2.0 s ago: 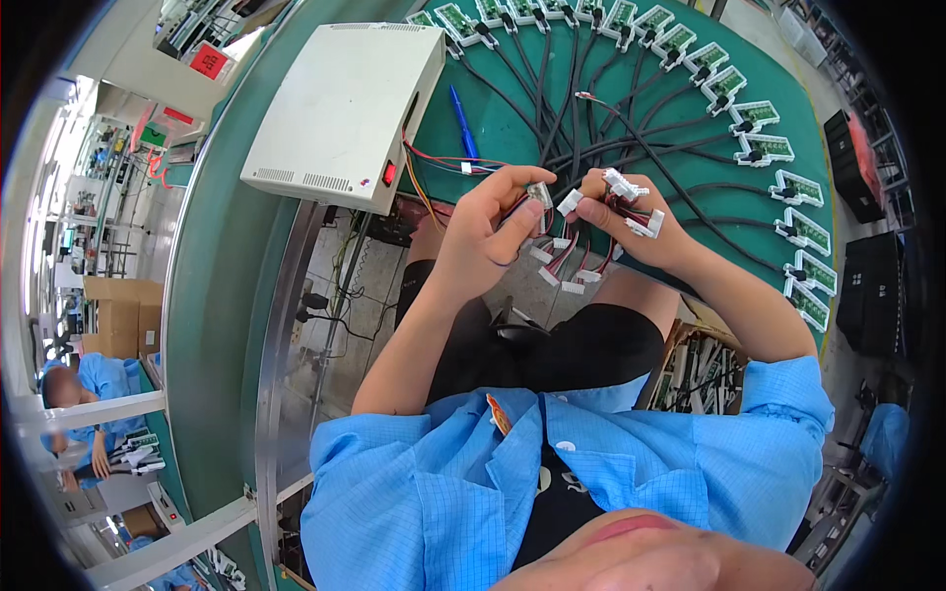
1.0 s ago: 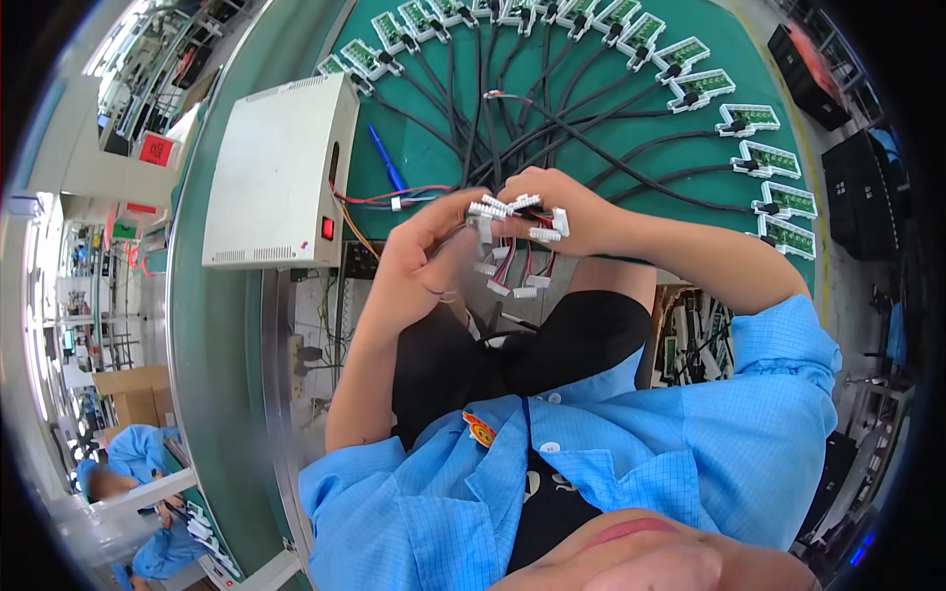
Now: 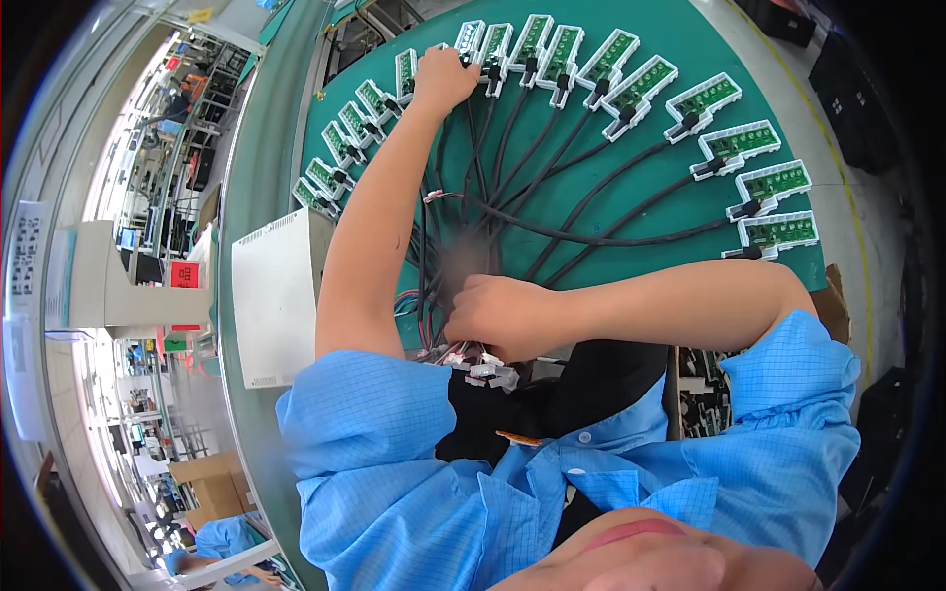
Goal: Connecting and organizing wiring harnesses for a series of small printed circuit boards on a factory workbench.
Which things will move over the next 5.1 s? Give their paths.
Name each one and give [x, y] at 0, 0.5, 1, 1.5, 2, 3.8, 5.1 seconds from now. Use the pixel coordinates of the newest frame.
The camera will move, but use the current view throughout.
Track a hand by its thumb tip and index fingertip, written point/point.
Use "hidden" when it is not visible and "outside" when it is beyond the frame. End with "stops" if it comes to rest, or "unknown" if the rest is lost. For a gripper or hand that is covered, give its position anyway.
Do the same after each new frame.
bundle of black cables with white plugs: [482, 358] [484, 357] [492, 312] [510, 276] [521, 245] [487, 310] [488, 332]
small test connector with colored wires: [446, 356] [442, 358] [444, 333] [456, 306] [463, 300] [446, 338] [433, 324]
left hand: [476, 67]/[456, 63] [479, 66]/[455, 35] [484, 284]/[467, 260] [471, 321]/[466, 309] [488, 319]/[472, 303] [461, 354]/[441, 319] [482, 312]/[474, 275]
right hand: [480, 352]/[462, 343] [488, 350]/[468, 344] [497, 317]/[474, 308] [485, 271]/[488, 273] [498, 236]/[496, 237] [462, 330]/[468, 329] [457, 345]/[450, 329]

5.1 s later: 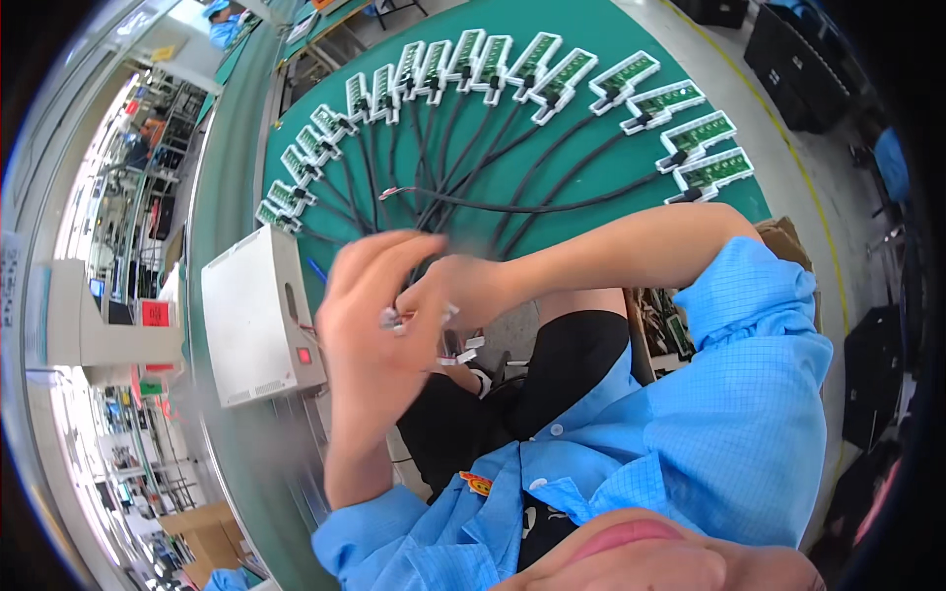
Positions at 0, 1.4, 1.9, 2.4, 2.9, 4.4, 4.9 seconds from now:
bundle of black cables with white plugs: [446, 319] [448, 361] [462, 282] [470, 248] [494, 225] [447, 303] [441, 336]
small test connector with colored wires: [393, 319] hidden [424, 296] [415, 273] [412, 310] [419, 328] [424, 329]
left hand: [430, 278]/[418, 242] [652, 125]/[650, 74] [440, 183]/[428, 173] [449, 287]/[435, 273] [432, 330]/[414, 303] [414, 330]/[418, 310] [403, 300]/[404, 267]
right hand: [418, 335]/[410, 323] [425, 338]/[402, 330] [436, 281]/[443, 277] [444, 243]/[441, 240] [449, 213]/[446, 215] [433, 324]/[444, 320] [417, 346]/[417, 336]

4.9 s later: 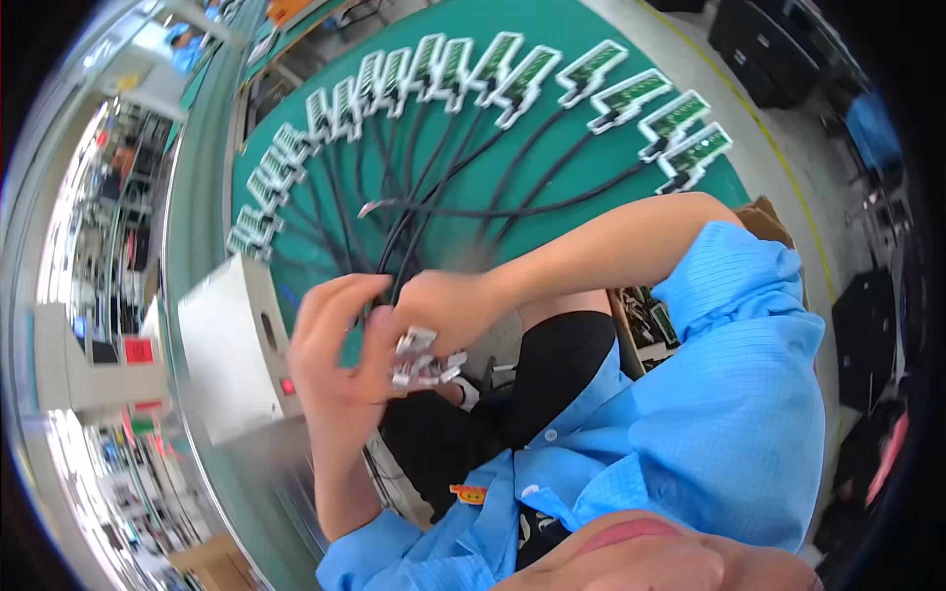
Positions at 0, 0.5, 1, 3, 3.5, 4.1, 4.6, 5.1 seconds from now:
bundle of black cables with white plugs: [423, 352] hidden hidden [445, 325] [423, 324] [425, 323] [442, 291] [456, 274]
small test connector with colored wires: [405, 346] hidden hidden [395, 366] [378, 364] [386, 347] [405, 334] [396, 346]
left hand: [379, 321]/[377, 287] [670, 179]/[671, 164] [658, 176]/[658, 168] [413, 361]/[404, 341] [395, 354]/[379, 342] [406, 356]/[384, 326] [423, 349]/[404, 322] [419, 352]/[403, 321]
right hand: [399, 364]/[399, 354] [413, 367]/[402, 357] [422, 373]/[408, 366] [443, 338]/[406, 335] [395, 335]/[413, 332] [408, 333]/[414, 330] [425, 312]/[432, 297] [434, 301]/[433, 287]

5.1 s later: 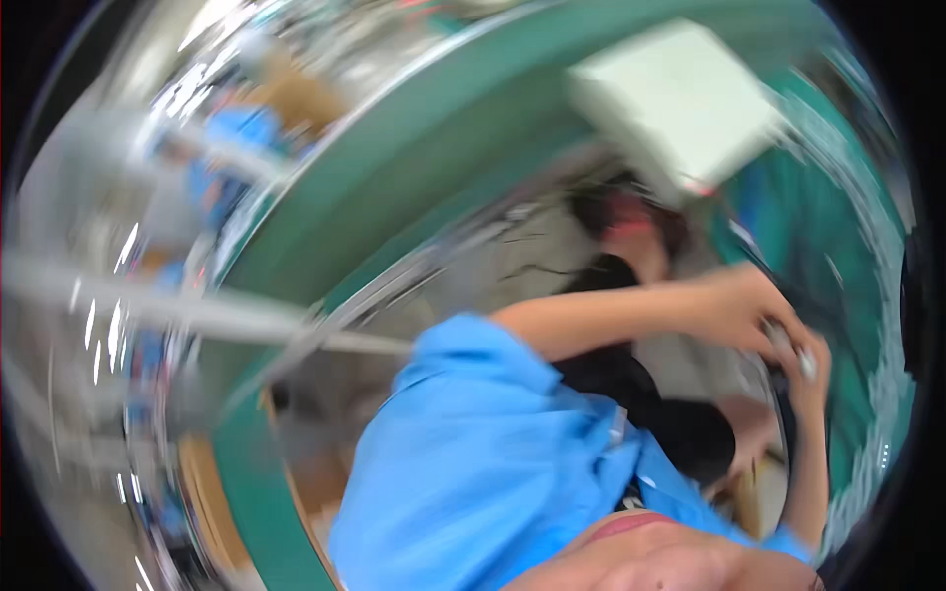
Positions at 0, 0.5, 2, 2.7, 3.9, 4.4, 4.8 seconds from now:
bundle of black cables with white plugs: [798, 363] [749, 358] [785, 338] [787, 354] [778, 342] stops
small test connector with colored wires: [778, 335] [736, 320] [760, 311] [768, 305] [767, 297] [768, 313] [766, 313]
left hand: [780, 364]/[798, 343] [855, 359]/[862, 354] [831, 370]/[828, 334] [766, 325]/[762, 307] [770, 318]/[773, 306] [768, 313]/[781, 310] [765, 315]/[779, 313]
right hand: [780, 345]/[780, 335] [735, 350]/[736, 339] [792, 326]/[791, 320] [796, 328]/[793, 328] [773, 336]/[772, 326] [773, 337]/[769, 330] [771, 334]/[771, 334]

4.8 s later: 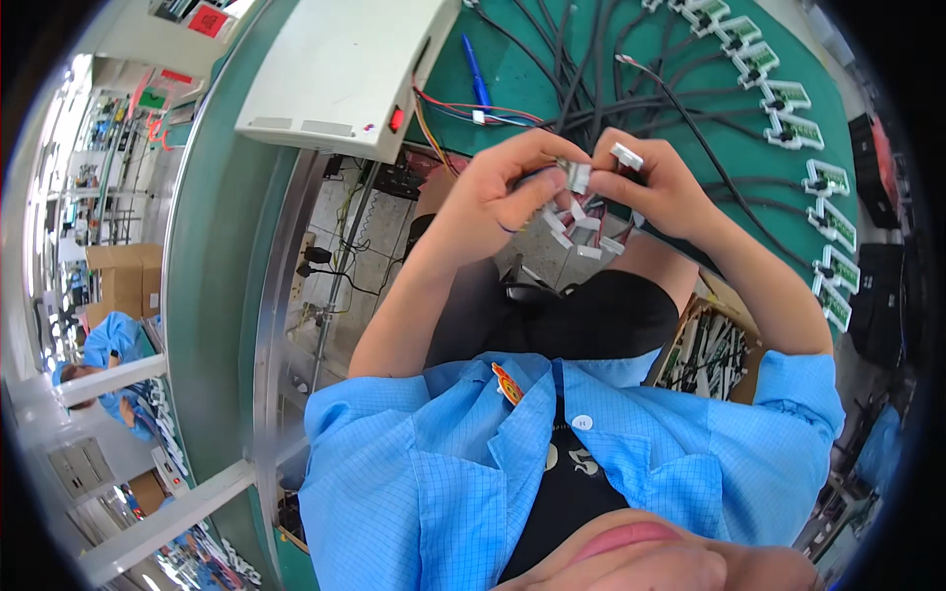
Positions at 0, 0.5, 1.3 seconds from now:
bundle of black cables with white plugs: [606, 186] [606, 196] [602, 213]
small test connector with colored wires: [566, 174] [567, 186] [574, 210]
left hand: [565, 178]/[583, 162] [565, 196]/[585, 174] [645, 22]/outside
right hand: [593, 188]/[597, 185] [593, 191]/[595, 185] [595, 223]/[600, 207]

